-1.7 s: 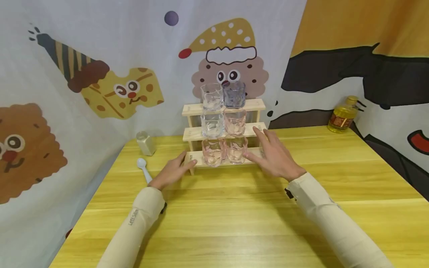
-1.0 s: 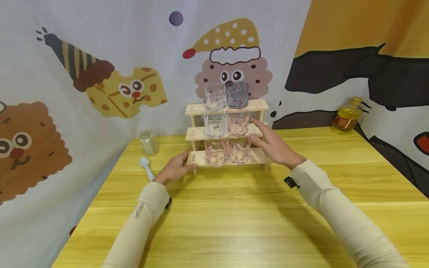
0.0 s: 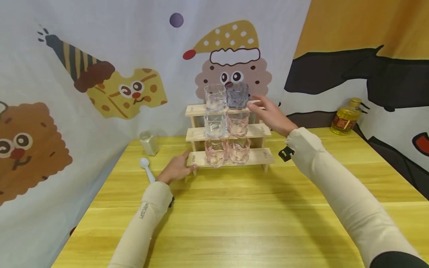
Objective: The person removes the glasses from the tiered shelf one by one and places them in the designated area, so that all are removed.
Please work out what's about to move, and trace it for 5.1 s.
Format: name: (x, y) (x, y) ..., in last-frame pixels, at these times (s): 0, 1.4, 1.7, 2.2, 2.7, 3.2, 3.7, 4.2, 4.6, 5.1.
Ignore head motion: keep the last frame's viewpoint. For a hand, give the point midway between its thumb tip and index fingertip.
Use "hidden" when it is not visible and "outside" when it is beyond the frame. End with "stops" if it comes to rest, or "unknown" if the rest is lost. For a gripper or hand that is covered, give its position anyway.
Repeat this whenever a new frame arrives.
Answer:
dark gray glass: (237, 96) (237, 96) (238, 96) (250, 96) (265, 97) (282, 101) (286, 118) (283, 132) (282, 140) (280, 140)
right hand: (251, 99) (240, 86) (242, 87) (252, 86) (270, 87) (289, 92) (294, 110) (289, 126) (286, 133) (283, 135)

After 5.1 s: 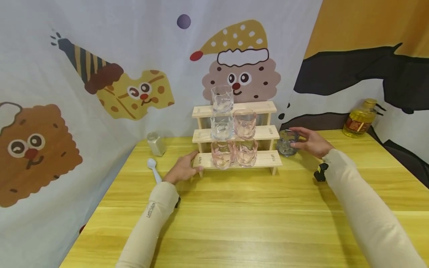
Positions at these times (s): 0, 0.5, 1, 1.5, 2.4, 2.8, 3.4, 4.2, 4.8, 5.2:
clear glass: (222, 99) (222, 99) (222, 99) (222, 99) (222, 99) (222, 99) (222, 98) (223, 99) (230, 87) (249, 88)
right hand: (291, 136) (291, 137) (292, 137) (295, 123) (256, 96) (235, 92) (224, 91) (224, 90) (233, 77) (254, 77)

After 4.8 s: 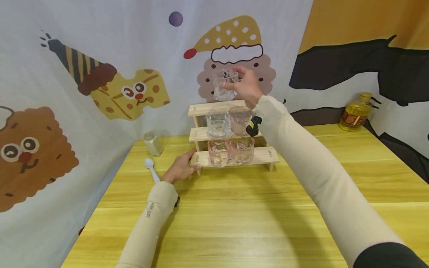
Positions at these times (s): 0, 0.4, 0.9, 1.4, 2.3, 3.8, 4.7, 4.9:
clear glass: (225, 85) (244, 85) (271, 94) (291, 107) (314, 121) (304, 137) (304, 140) (304, 141)
right hand: (228, 74) (249, 74) (278, 84) (299, 97) (323, 113) (311, 128) (311, 133) (312, 133)

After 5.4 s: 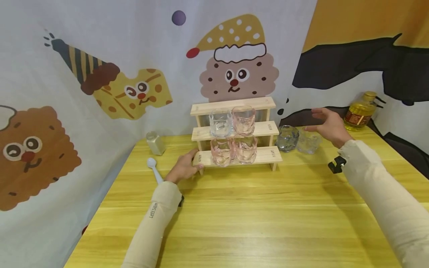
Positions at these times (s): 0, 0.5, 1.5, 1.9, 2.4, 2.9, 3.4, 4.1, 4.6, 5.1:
pink glass: (243, 120) (243, 120) (244, 120) (251, 120) (266, 119) (291, 119) (313, 119) (340, 126) (339, 139) (335, 142)
right hand: (310, 118) (282, 110) (247, 113) (252, 112) (268, 110) (296, 110) (317, 110) (345, 118) (344, 130) (338, 135)

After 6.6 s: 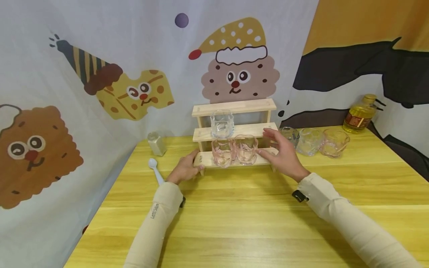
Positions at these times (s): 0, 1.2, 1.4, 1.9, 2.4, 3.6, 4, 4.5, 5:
clear glass: (222, 124) (222, 124) (222, 123) (223, 123) (232, 121) (279, 128) (289, 131) (295, 142) (296, 152)
right hand: (262, 139) (231, 118) (226, 116) (225, 116) (234, 113) (283, 121) (294, 124) (301, 135) (301, 146)

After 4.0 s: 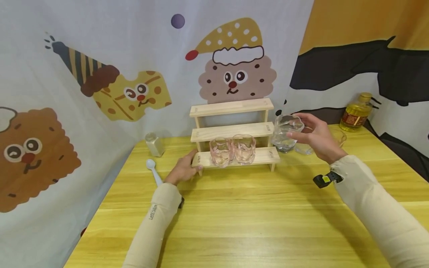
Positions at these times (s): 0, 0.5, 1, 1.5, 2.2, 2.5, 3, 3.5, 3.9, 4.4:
clear glass: (287, 132) (292, 142) (294, 153) (291, 156) stops
pink glass: (244, 149) (244, 149) (244, 149) (244, 149) (244, 149) (244, 149) (243, 149) (246, 149) (257, 148) (290, 146)
right hand: (291, 124) (298, 135) (299, 146) (296, 148) (286, 146) (259, 146) (246, 141) (247, 141) (260, 140) (294, 138)

